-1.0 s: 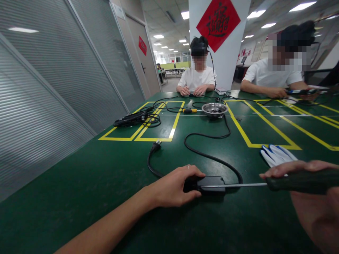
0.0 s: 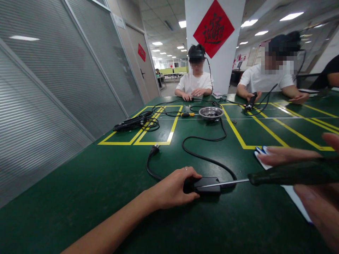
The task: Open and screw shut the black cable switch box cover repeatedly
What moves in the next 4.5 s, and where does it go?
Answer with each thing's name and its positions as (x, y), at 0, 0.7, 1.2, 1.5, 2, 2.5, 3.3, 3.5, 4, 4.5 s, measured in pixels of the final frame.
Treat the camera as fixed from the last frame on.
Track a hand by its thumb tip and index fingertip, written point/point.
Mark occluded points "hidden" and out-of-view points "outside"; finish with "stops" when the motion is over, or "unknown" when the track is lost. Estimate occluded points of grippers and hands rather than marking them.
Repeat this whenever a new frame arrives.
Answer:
green-handled screwdriver: (255, 179) (284, 171) (270, 179) (263, 183) (265, 186) (271, 181) stops
black switch box cover: (203, 183) (204, 184) (171, 150) (168, 150) (169, 150) (189, 160) (243, 167) (245, 165) (239, 147) (231, 154)
black switch box base: (204, 191) (206, 192) (173, 156) (170, 155) stops
black power cable with switch circuit board: (203, 187) (205, 187) (172, 153) (169, 152) (169, 153) (169, 154) (168, 153) (169, 153) (162, 143) (161, 141)
left hand: (198, 198)/(203, 179) (208, 204)/(209, 177) (176, 158)/(176, 147) (173, 155)/(173, 149) (171, 157)/(174, 146) (191, 170)/(191, 152) (174, 157)/(170, 147) (170, 157)/(169, 150) (166, 146)/(163, 141) (165, 144)/(160, 140)
right hand: (286, 185)/(315, 146) (295, 145)/(286, 145) unknown

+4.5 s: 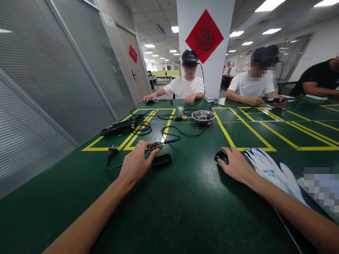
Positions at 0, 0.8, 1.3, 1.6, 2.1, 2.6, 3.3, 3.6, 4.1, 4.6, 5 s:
green-handled screwdriver: (276, 212) (276, 212) (276, 212) (276, 212) (276, 212) (276, 212) (276, 212) (276, 212) (261, 186) (279, 151) (262, 158)
black switch box cover: (222, 157) (227, 160) (227, 160) (227, 160) (226, 159) (230, 156) (193, 188) (197, 194) (200, 195) (200, 191) (201, 191)
black switch box base: (161, 160) (193, 180) (200, 196) (200, 201) (203, 206) (200, 208) (200, 207) (199, 204) (202, 204) (202, 199) (202, 198)
black power cable with switch circuit board: (154, 147) (153, 146) (199, 189) (200, 194) (202, 199) (201, 200) (203, 199) (200, 198) (202, 197) (202, 193) (202, 193)
left hand: (158, 149)/(153, 145) (156, 147)/(151, 143) (200, 202)/(197, 182) (196, 208)/(203, 189) (198, 210)/(213, 194) (201, 211)/(210, 186) (195, 200)/(204, 175) (201, 212)/(207, 188) (203, 213)/(213, 183) (200, 208)/(208, 189) (198, 206)/(210, 194)
right hand: (219, 157)/(221, 147) (194, 188)/(190, 177) (217, 191)/(208, 183) (219, 197)/(210, 194) (228, 168)/(224, 158) (231, 161)/(232, 148) (231, 175)/(228, 165) (237, 169)/(235, 162) (246, 172)/(254, 173) (283, 145)/(282, 146) (261, 158)/(272, 153)

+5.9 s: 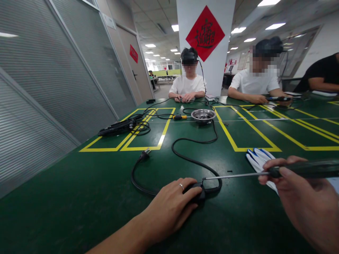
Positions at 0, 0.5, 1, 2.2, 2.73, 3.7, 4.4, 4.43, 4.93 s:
green-handled screwdriver: (272, 173) (269, 176) (270, 181) (266, 182) (278, 176) hidden (248, 190) (248, 190) (247, 188)
black switch box base: (195, 200) (195, 200) (195, 200) (195, 200) (197, 200) (190, 200) stops
small black screw: (229, 171) (229, 171) (229, 171) (229, 171) (229, 171) hidden (184, 198) stops
left hand: (194, 205)/(204, 191) (193, 206)/(204, 190) (194, 207)/(202, 189) (194, 206)/(206, 187) (194, 204)/(208, 187) (182, 191)/(190, 191) (181, 187)/(185, 192) (181, 187)/(185, 193) (181, 202)/(183, 197)
right hand: (280, 169)/(285, 162) (278, 175)/(284, 165) (279, 180)/(287, 170) (275, 184)/(285, 171) (286, 177)/(302, 167) unknown

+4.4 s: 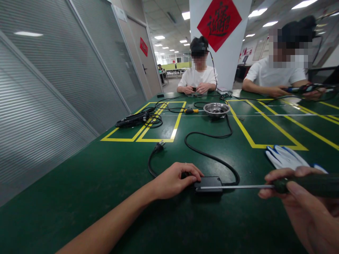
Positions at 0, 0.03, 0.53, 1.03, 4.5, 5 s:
green-handled screwdriver: (275, 186) (276, 186) (274, 184) (286, 173) hidden hidden
left hand: (198, 178)/(203, 184) (198, 178)/(203, 184) (200, 192)/(202, 188) (200, 191)/(200, 191) (208, 204)/(210, 180) (208, 204)/(210, 182)
right hand: (288, 189)/(292, 176) (287, 188)/(291, 176) (284, 183)/(287, 174) (300, 171)/(303, 166) unknown

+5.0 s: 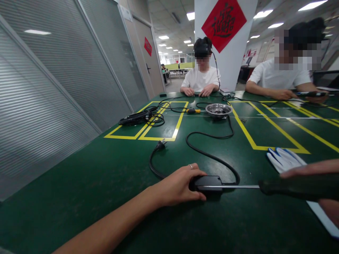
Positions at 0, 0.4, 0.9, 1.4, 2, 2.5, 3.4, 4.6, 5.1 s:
green-handled screwdriver: hidden hidden (284, 187) (271, 185) (274, 183) (274, 183) (290, 188) stops
black switch box cover: (206, 183) (205, 182) (187, 156) (170, 146) (168, 146) (167, 146) (165, 147) (188, 158) (249, 159)
black switch box base: (207, 191) (207, 190) (189, 162) (172, 151) (170, 151) (169, 151) (167, 152) (162, 155) (165, 152)
black power cable with switch circuit board: (206, 186) (206, 186) (188, 158) (171, 149) (169, 149) (167, 148) (166, 149) stops
left hand: (208, 203)/(210, 181) (208, 202)/(210, 180) (190, 166)/(188, 155) (174, 152)/(171, 147) (171, 152)/(171, 145) (170, 150)/(172, 144) (171, 152)/(172, 146) (196, 168)/(189, 157) (169, 152)/(166, 147)

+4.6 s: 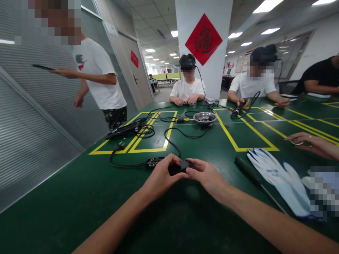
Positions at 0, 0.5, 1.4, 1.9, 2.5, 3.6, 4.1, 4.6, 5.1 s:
black switch box cover: (179, 167) (231, 162) (219, 156) (224, 148) (229, 151) stops
black switch box base: (155, 167) (157, 164) (157, 162) (157, 162) (156, 163) (205, 197) (206, 198) (211, 198) (209, 203)
black power cable with switch circuit board: (156, 162) (156, 160) (150, 150) (150, 151) (148, 150) (205, 188) (206, 190) (209, 191) (208, 196)
left hand: (187, 175)/(180, 166) (161, 163)/(158, 158) (156, 150)/(153, 148) (157, 150)/(153, 148) (155, 148)/(151, 148) (205, 209)/(206, 179) (203, 203)/(210, 187) (210, 211)/(219, 188) (208, 204)/(214, 184)
right hand: (186, 169)/(182, 162) (234, 151)/(224, 154) (217, 158)/(217, 151) (221, 147)/(223, 142) (157, 172)/(156, 164) (224, 193)/(214, 184) (225, 193)/(215, 188) (227, 182)/(222, 178) (227, 155)/(230, 146)

